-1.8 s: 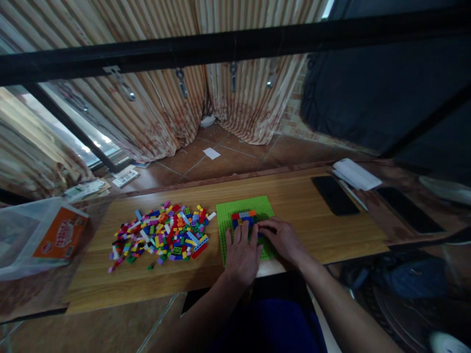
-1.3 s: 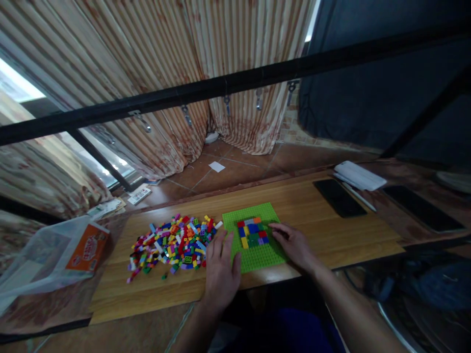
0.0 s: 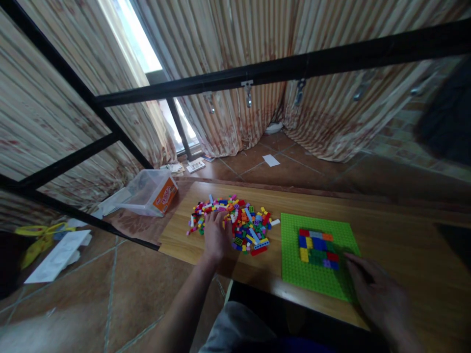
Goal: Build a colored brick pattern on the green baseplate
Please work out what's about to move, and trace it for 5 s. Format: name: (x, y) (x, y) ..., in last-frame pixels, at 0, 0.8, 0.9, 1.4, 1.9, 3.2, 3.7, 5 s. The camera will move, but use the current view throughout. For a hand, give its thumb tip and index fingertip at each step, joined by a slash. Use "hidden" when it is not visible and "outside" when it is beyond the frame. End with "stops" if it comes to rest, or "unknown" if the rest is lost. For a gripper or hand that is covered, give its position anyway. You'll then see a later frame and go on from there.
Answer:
small red brick: hidden (249, 200) (263, 214) (298, 244) (308, 246) hidden hidden hidden
left hand: (227, 220)/(230, 214) (252, 205)/(252, 201) (266, 218)/(264, 213) (301, 244)/(300, 243) (303, 249)/(311, 238) (306, 259)/(313, 250) (297, 258)/(314, 248) (298, 260)/(309, 248)
right hand: (348, 264)/(343, 257) (351, 260)/(340, 254) (352, 260)/(340, 253) (354, 260)/(342, 253) (354, 260)/(342, 253) (353, 261)/(341, 253) (352, 261)/(341, 254) (311, 249)/(304, 245)

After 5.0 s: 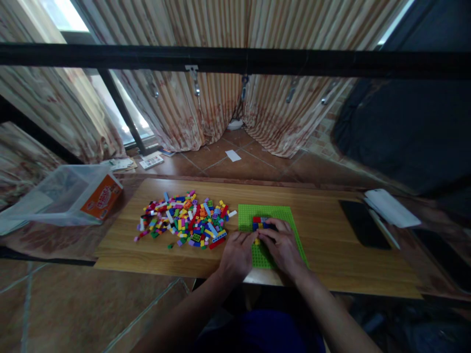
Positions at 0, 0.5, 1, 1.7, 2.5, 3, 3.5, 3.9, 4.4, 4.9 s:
long red brick: hidden hidden hidden hidden hidden hidden hidden hidden (139, 214) (224, 244)
left hand: (251, 247)/(259, 234) (251, 250)/(259, 236) (244, 257)/(255, 243) (250, 260)/(258, 247) (248, 259)/(258, 247) (251, 259)/(258, 248) (222, 265)/(231, 251) (140, 239)/(140, 227) (144, 220)/(143, 210) (220, 258)/(221, 239)
right hand: (261, 235)/(256, 233) (259, 235)/(255, 233) (261, 237)/(258, 233) (262, 239)/(261, 234) (245, 207)/(251, 197) (244, 210)/(250, 200) (250, 208)/(249, 203) (264, 224)/(262, 219) (270, 254)/(268, 246) (225, 250)/(223, 246)

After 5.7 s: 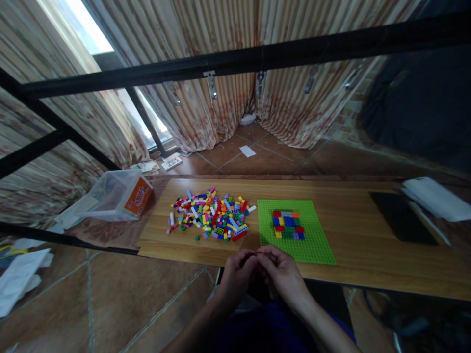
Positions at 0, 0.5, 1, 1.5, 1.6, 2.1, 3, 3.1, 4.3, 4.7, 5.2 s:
long red brick: (250, 255) (251, 268) (269, 265) (292, 255) (298, 253) (314, 245) (280, 245) (270, 240) (251, 230) stops
long light blue brick: (240, 230) (240, 230) (240, 230) (240, 230) (240, 230) (240, 230) (240, 230) (240, 230) (248, 231) (297, 243) (301, 237)
left hand: (260, 257)/(262, 260) (252, 257)/(254, 262) (207, 208)/(210, 207) (208, 209)/(210, 203) (214, 212)/(215, 206) (260, 248)/(266, 244) (258, 255)/(265, 257) (258, 259)/(263, 263) (254, 261)/(261, 263) (258, 255)/(263, 260) (259, 253)/(264, 258)
right hand: (257, 254)/(256, 255) (253, 258)/(254, 259) (276, 263)/(274, 258) (300, 260)/(298, 254) (306, 257)/(304, 250) (324, 250)/(318, 244) (289, 250)/(285, 248) (277, 247)/(274, 244) (256, 235)/(253, 235) (307, 247)/(302, 244) (313, 240)/(307, 236)

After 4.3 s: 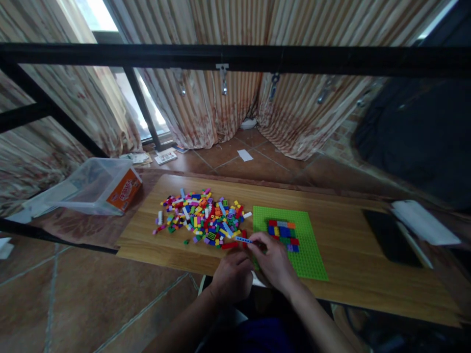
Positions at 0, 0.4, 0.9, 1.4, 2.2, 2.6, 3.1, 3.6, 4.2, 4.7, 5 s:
long light blue brick: (242, 239) (291, 256) (296, 250) (283, 247) (248, 228) stops
short white brick: (247, 215) (247, 215) (247, 215) (247, 215) (247, 215) (246, 216) (292, 237) (282, 244) (286, 243) (283, 244) (278, 243)
left hand: (246, 272)/(253, 275) (251, 266)/(256, 272) (251, 264)/(257, 269) (252, 264)/(257, 270) (249, 269)/(255, 271) (248, 269)/(254, 272) (252, 267)/(256, 270) (252, 265)/(257, 267) (252, 263)/(257, 267) (253, 266)/(256, 269) (251, 268)/(256, 269)
right hand: (251, 244)/(248, 244) (303, 262)/(296, 257) (310, 255)/(302, 250) (293, 248)/(289, 246) (251, 215)/(246, 215) (246, 216)/(246, 219) (295, 238)/(293, 239) (288, 245)/(283, 244) (304, 243)/(307, 234) (289, 248)/(285, 243) (282, 245)/(279, 243)

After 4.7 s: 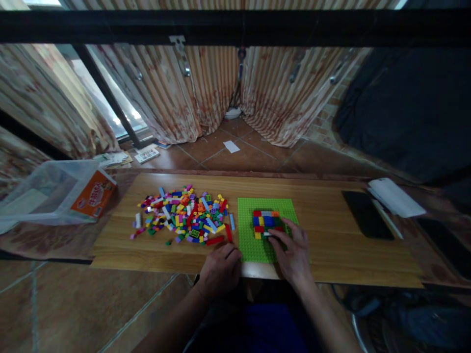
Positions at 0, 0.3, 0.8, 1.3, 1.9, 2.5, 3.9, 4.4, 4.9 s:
long light blue brick: (232, 222) (232, 222) (232, 222) (231, 218) (231, 220) (222, 222) stops
short white brick: (267, 234) (262, 234) (246, 234) (231, 235) stops
long white brick: (138, 221) (138, 221) (138, 221) (138, 221) (138, 221) (138, 221) (145, 213) (142, 205) (266, 273)
left hand: (238, 259)/(242, 262) (236, 262)/(241, 262) (238, 263)/(242, 265) (236, 261)/(242, 261) (237, 262)/(241, 263) (240, 263)/(244, 256) (147, 214)/(143, 211) (143, 208)/(136, 202) (265, 271)/(267, 264)
right hand: (273, 238)/(269, 233) (266, 236)/(263, 234) (233, 232)/(231, 234) (233, 219)/(230, 217) (236, 222)/(231, 219) (224, 227)/(219, 221) (283, 273)/(277, 270) (284, 272)/(275, 269) (276, 277)/(266, 264)

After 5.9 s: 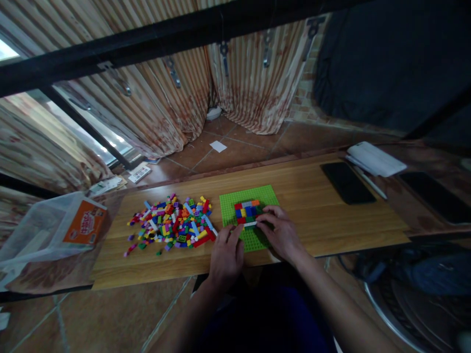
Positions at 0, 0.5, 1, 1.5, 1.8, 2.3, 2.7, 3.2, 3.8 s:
left hand: (240, 242)/(243, 226) (243, 241)/(246, 225) (243, 241)/(245, 225) (243, 240)/(245, 225) (243, 242)/(241, 223) (265, 244)/(260, 222) (266, 243)/(259, 222) (263, 245)/(258, 221) (193, 254)/(185, 237)
right hand: (259, 223)/(256, 222) (259, 221)/(259, 222) (259, 220)/(259, 221) (258, 220)/(258, 222) (266, 217)/(265, 216) (273, 215)/(271, 213) (272, 215)/(270, 214) (272, 216)/(269, 216) (268, 219)/(266, 219)

